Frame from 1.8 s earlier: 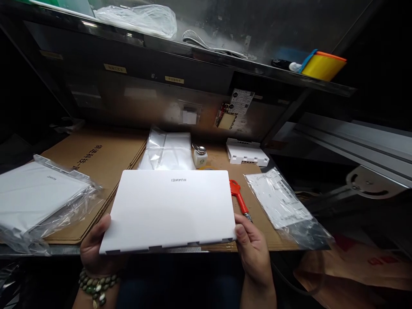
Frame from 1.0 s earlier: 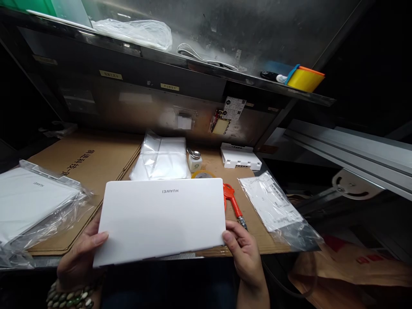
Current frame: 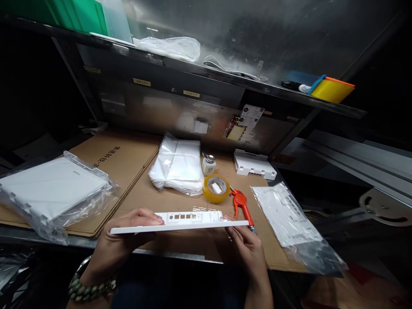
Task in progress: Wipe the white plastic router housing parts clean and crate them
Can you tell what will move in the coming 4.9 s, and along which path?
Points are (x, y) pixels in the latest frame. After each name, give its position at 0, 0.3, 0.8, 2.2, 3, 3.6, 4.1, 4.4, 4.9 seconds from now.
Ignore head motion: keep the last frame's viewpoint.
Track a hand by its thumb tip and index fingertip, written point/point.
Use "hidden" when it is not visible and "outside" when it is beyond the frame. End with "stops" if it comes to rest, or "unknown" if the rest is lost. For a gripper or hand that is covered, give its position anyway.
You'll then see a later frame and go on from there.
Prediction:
white router housing cover: (180, 225) (164, 211) (156, 190) (159, 192) (160, 194) (162, 204) (170, 208) (172, 209) (173, 210)
small white wiping cloth: (216, 187) (216, 187) (211, 160) (221, 174) (199, 170) (176, 214) (201, 196) (186, 214) (185, 220)
left hand: (157, 228)/(158, 226) (148, 221)/(149, 217) (148, 209)/(148, 199) (153, 211)/(154, 200) (153, 211)/(152, 201) (154, 223)/(164, 212) (159, 226)/(168, 216) stops
right hand: (228, 229)/(223, 221) (226, 187)/(223, 183) (208, 160)/(212, 156) (217, 172)/(219, 171) (196, 171)/(196, 167) (174, 208)/(170, 206) (192, 199)/(186, 198) (184, 211)/(179, 208) (182, 216)/(175, 213)

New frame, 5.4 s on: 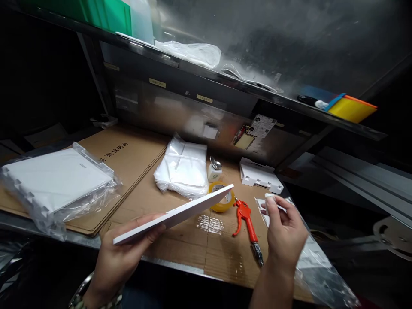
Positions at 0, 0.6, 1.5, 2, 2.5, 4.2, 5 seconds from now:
white router housing cover: (175, 215) (178, 211) (190, 197) (183, 204) (178, 202) hidden (168, 237)
small white wiping cloth: (270, 198) (207, 213) (225, 213) (179, 246) (159, 257) (229, 193) (183, 192)
left hand: (162, 229)/(161, 217) (164, 226)/(170, 216) (149, 227)/(145, 179) (159, 196)/(170, 185) (154, 193)/(153, 177) unknown
right hand: (270, 198)/(271, 196) (203, 214)/(203, 208) (222, 218)/(224, 210) (171, 251)/(172, 243) (155, 258)/(152, 252) (228, 192)/(224, 188) (186, 194)/(183, 187)

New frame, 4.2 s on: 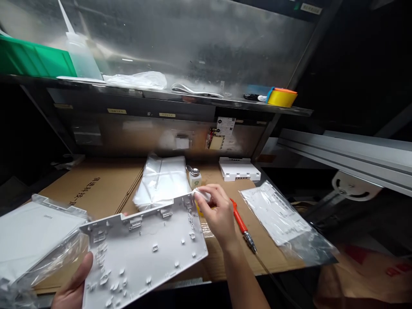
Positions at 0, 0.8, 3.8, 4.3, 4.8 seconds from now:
white router housing cover: hidden (154, 257) outside outside (184, 254)
small white wiping cloth: (202, 196) (150, 209) (207, 201) stops
right hand: (200, 194)/(198, 192) (152, 209)/(148, 204) unknown

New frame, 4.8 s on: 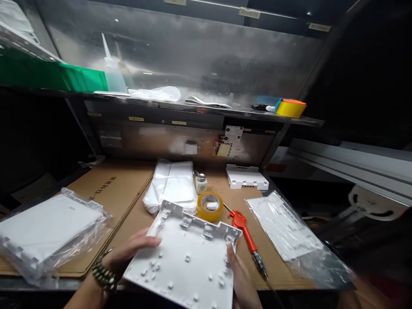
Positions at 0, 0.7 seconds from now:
white router housing cover: (187, 256) (244, 237)
left hand: (162, 239)/(165, 238) (175, 194)/(165, 185)

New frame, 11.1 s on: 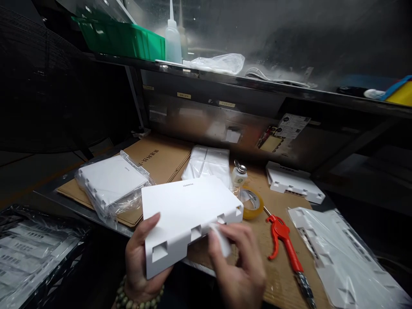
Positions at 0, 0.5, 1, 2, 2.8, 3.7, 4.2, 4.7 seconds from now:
white router housing cover: (190, 219) (195, 223) (201, 219) (223, 205) (212, 207) hidden hidden (201, 232)
small white wiping cloth: (220, 239) (262, 220) (298, 229) (288, 235) (202, 260) (272, 231) (276, 213) (271, 204)
right hand: (217, 237)/(217, 234) (264, 220)/(256, 215) (304, 230)/(293, 223) (285, 238)/(282, 230) (197, 257)/(194, 251) (265, 230)/(261, 224) (274, 216)/(271, 209) (270, 204)/(266, 201)

